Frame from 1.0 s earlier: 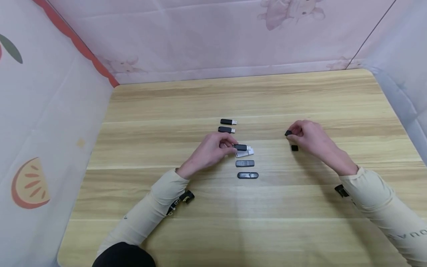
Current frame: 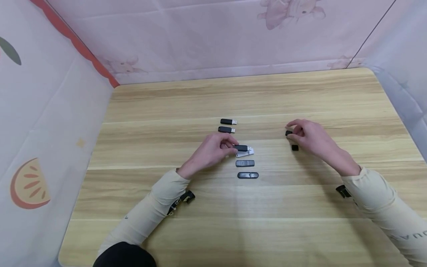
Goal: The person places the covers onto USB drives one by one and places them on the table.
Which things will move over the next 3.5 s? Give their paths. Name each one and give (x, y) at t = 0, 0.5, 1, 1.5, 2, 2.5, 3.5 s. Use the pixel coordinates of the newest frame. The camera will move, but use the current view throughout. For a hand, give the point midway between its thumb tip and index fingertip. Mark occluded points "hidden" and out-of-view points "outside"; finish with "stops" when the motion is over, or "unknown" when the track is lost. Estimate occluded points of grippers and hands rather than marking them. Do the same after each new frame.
black USB cap: (289, 133) (289, 134) (288, 135) (280, 136) (265, 145) (260, 149) (257, 147)
right hand: (284, 132) (286, 135) (284, 136) (276, 138) (264, 148) (258, 152) (256, 150)

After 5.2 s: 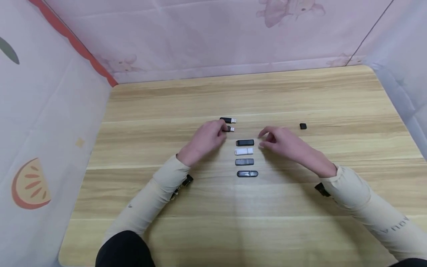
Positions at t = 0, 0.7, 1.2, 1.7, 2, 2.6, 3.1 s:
right hand: (257, 141) (281, 134) (297, 127) (300, 127) (300, 128) (300, 128) (296, 128)

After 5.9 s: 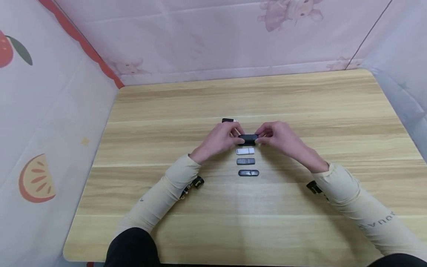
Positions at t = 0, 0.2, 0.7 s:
matte black USB drive: (247, 137) (247, 137) (244, 129)
black USB cap: (256, 137) (255, 137) (246, 134)
left hand: (240, 139) (239, 139) (245, 129)
right hand: (253, 140) (252, 139) (243, 140)

